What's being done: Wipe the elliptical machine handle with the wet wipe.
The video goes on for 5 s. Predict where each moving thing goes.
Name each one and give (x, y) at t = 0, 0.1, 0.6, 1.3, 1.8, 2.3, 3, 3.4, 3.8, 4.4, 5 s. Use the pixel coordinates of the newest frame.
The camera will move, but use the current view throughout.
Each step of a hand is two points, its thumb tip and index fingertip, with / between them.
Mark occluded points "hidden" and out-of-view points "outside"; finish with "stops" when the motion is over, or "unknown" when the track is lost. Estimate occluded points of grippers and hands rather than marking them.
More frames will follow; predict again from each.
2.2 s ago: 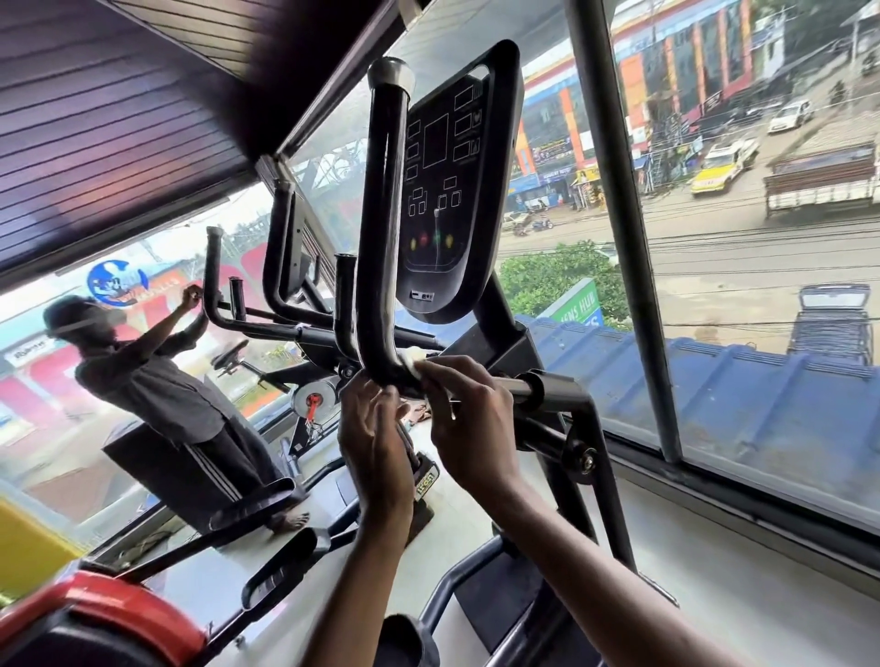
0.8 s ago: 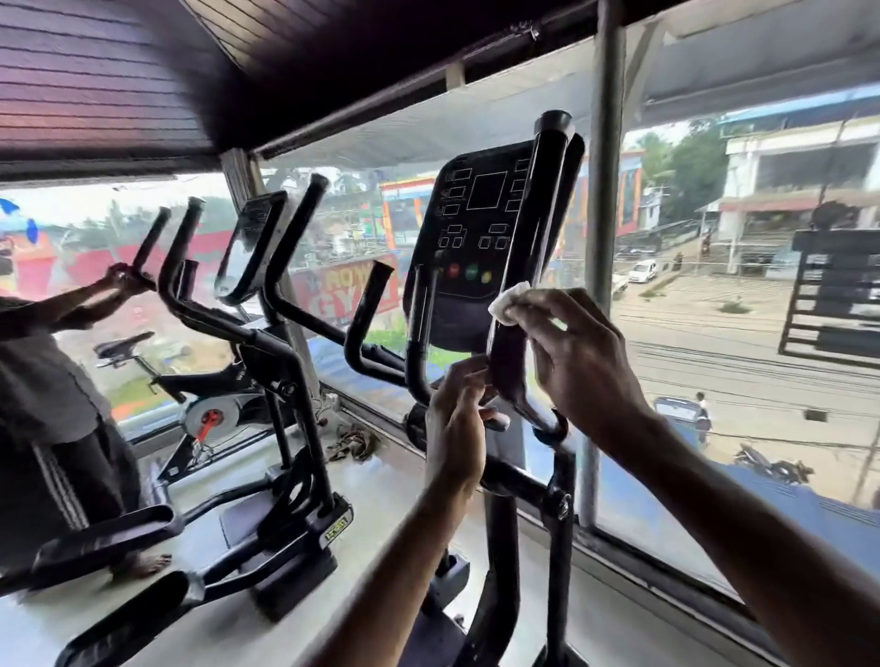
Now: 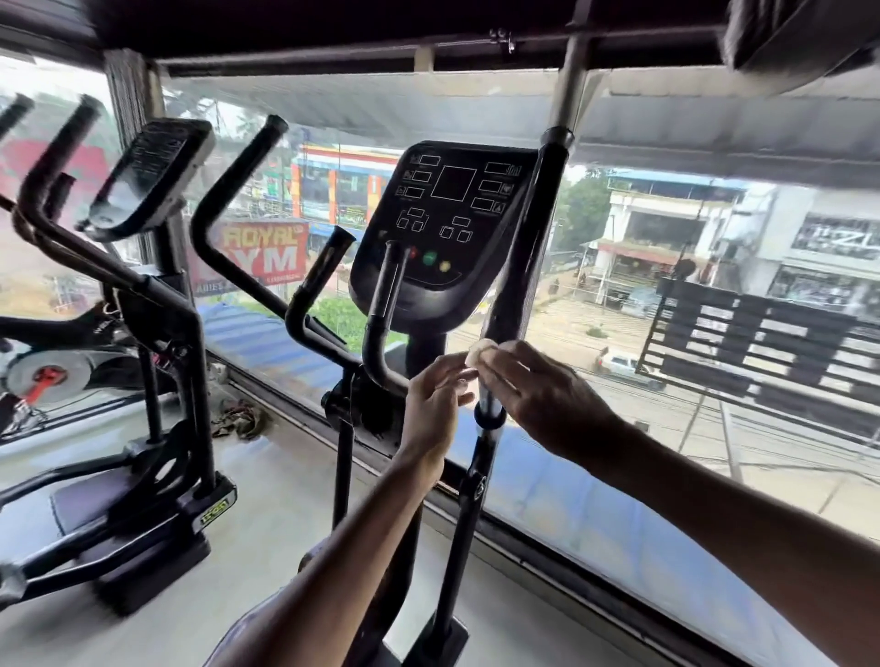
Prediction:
white wet wipe: (480, 353) (478, 360) (460, 410) (430, 385) (472, 390) (481, 386) (478, 383) (475, 375) (480, 370) (483, 348) (491, 378)
left hand: (450, 396)/(478, 362) (448, 402)/(475, 365) (462, 426)/(464, 403) (428, 383)/(424, 387) (471, 392)/(475, 388) (473, 401)/(481, 387) (471, 396)/(478, 378) (470, 397)/(473, 375) (471, 389)/(476, 369) (475, 388)/(476, 360) (475, 395)/(481, 376)
right hand: (498, 365)/(485, 347) (494, 374)/(483, 355) (475, 419)/(476, 409) (484, 419)/(502, 402) (483, 416)/(506, 400) (484, 413)/(504, 395) (480, 401)/(499, 390) (485, 393)/(487, 388) (497, 404)/(495, 390) (491, 399)/(485, 379) (492, 407)/(484, 387)

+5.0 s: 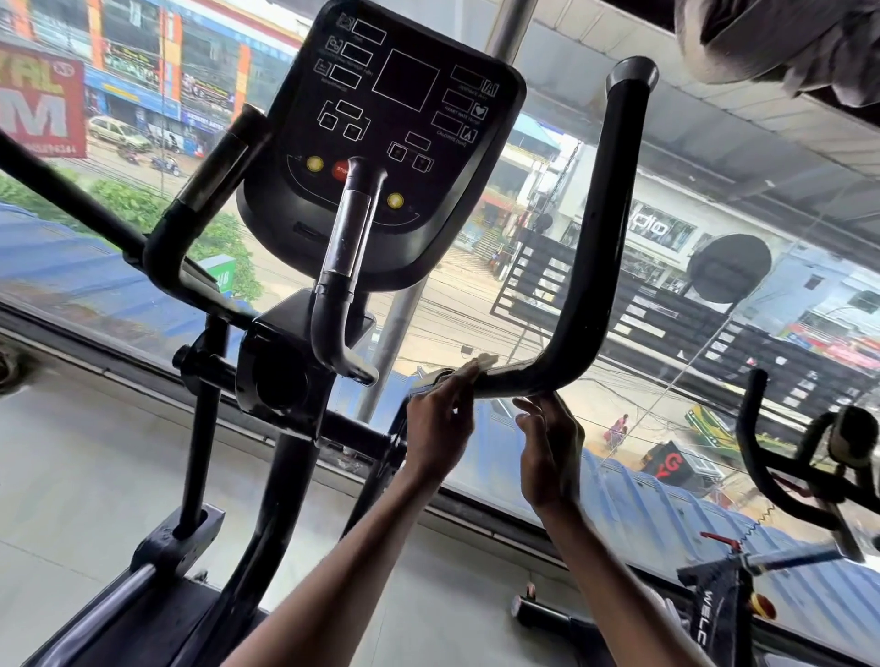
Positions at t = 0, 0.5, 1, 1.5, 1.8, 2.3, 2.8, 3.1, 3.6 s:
white wet wipe: (484, 363) (483, 362) (509, 347) (553, 322) (536, 305) (520, 364) (568, 290) (578, 235) (582, 205)

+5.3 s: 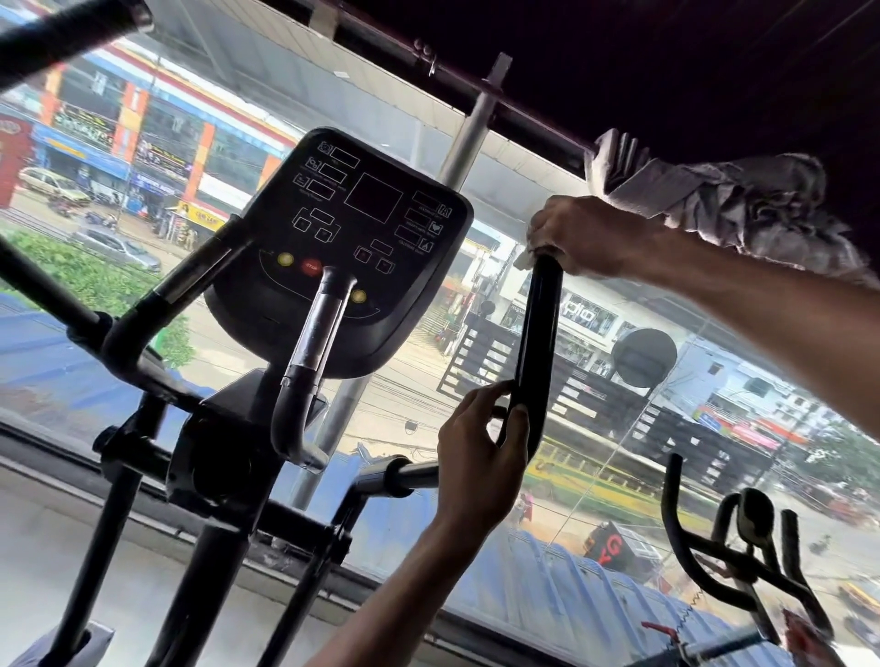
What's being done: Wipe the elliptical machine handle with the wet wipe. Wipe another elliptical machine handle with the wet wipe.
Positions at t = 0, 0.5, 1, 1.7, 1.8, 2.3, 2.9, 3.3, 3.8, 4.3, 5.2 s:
white wet wipe: hidden (539, 228) (544, 278) (548, 223) (556, 229) (552, 309) (551, 413) (427, 572) hidden hidden hidden

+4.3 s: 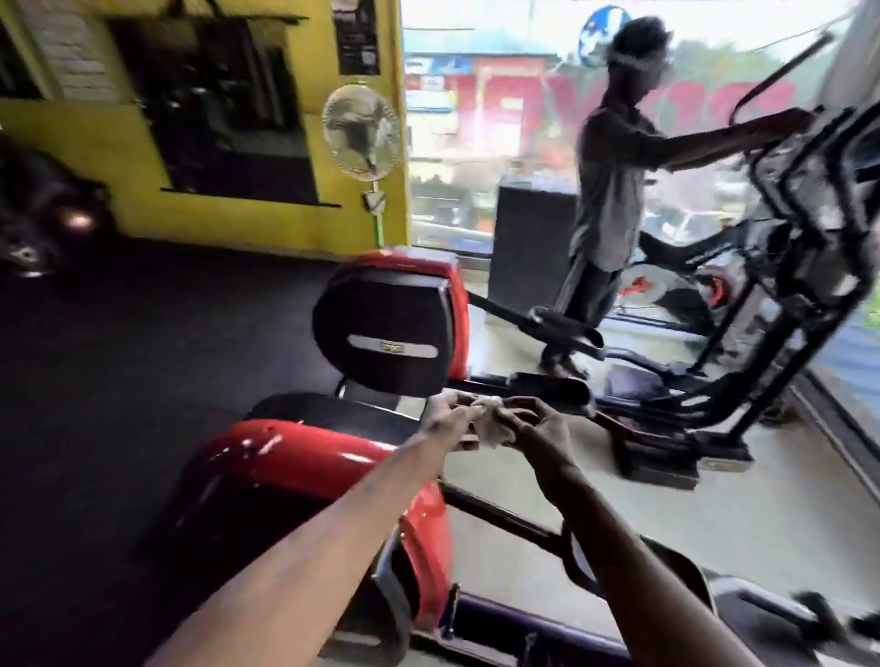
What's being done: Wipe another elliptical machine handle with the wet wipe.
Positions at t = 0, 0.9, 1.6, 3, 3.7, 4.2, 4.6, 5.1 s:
white wet wipe: (490, 421) (38, 355) (88, 262) (383, 236) (586, 212) (814, 190) outside outside
left hand: (472, 411)/(472, 408) (32, 347)/(20, 347) (93, 250)/(89, 250) (389, 231)/(379, 230) (585, 210)/(584, 217) (807, 170)/(804, 183) outside outside
right hand: (484, 417)/(488, 413) (51, 339)/(48, 343) (95, 249)/(96, 256) (388, 244)/(383, 233) (580, 220)/(580, 215) (822, 195)/(832, 196) outside outside

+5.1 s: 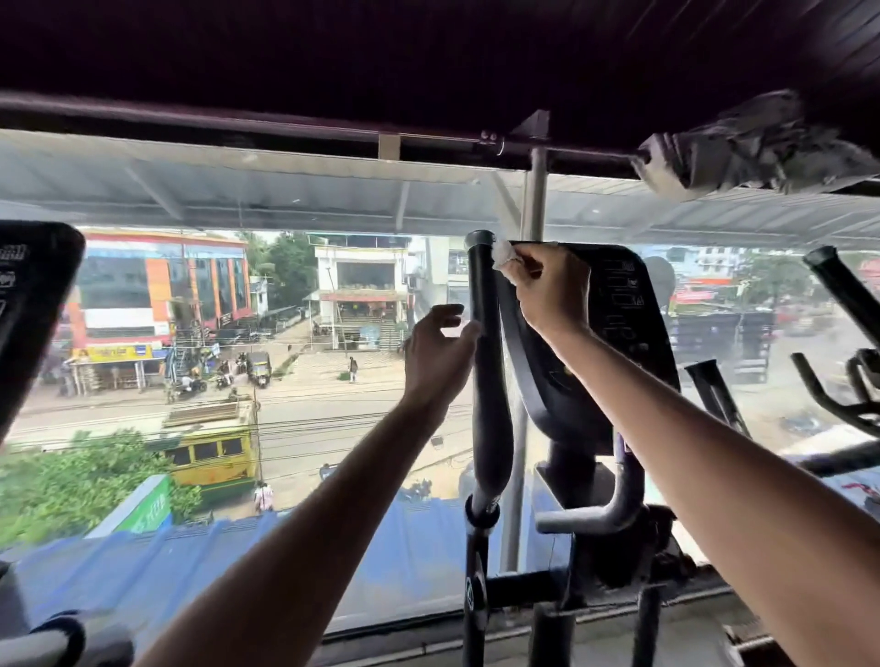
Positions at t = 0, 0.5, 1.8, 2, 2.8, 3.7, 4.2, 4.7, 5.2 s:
white wet wipe: (505, 256) (479, 242) (479, 251) (472, 235) (477, 294) (482, 295) (477, 337) stops
left hand: (480, 321)/(469, 308) (473, 322)/(476, 312) (472, 333)/(473, 321) (471, 335)/(472, 321) (471, 360)/(474, 346) (477, 378)/(482, 358) (479, 382)/(489, 363) (474, 396)/(488, 377) (478, 420)/(489, 398)
right hand: (504, 262)/(507, 257) (489, 249)/(486, 238) (479, 256)/(474, 249) (473, 234)/(470, 234) (481, 294)/(471, 288) (485, 309)/(475, 302) (486, 334)/(473, 329) (486, 347)/(471, 349) (500, 344)/(478, 346)

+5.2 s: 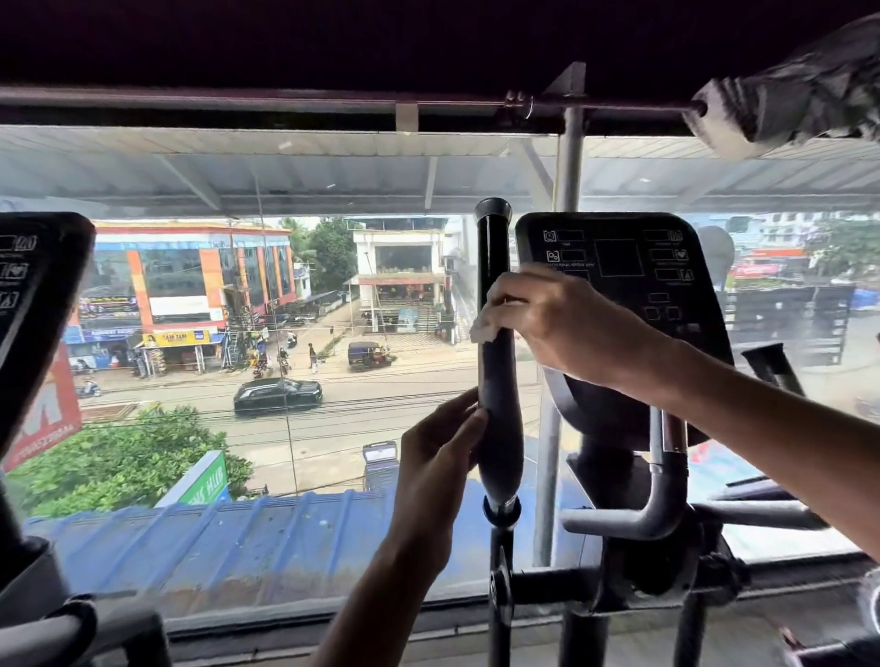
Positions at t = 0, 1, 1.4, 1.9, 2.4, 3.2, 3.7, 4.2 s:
white wet wipe: (483, 329) (491, 312) (462, 346) (478, 390) (484, 384) (472, 395) (491, 434) (485, 425)
left hand: (483, 419)/(496, 394) (479, 430)/(492, 397) (475, 437)/(497, 419) (473, 451)/(503, 438) (469, 454)/(498, 433) (470, 458)/(500, 431) (471, 475)/(507, 444) (468, 476)/(506, 454)
right hand: (512, 331)/(485, 333) (513, 316)/(498, 302) (489, 371)/(471, 379) (510, 395)/(478, 404) (508, 373)/(488, 377) (501, 381)/(473, 384) (513, 436)/(496, 417) (503, 438)/(493, 417)

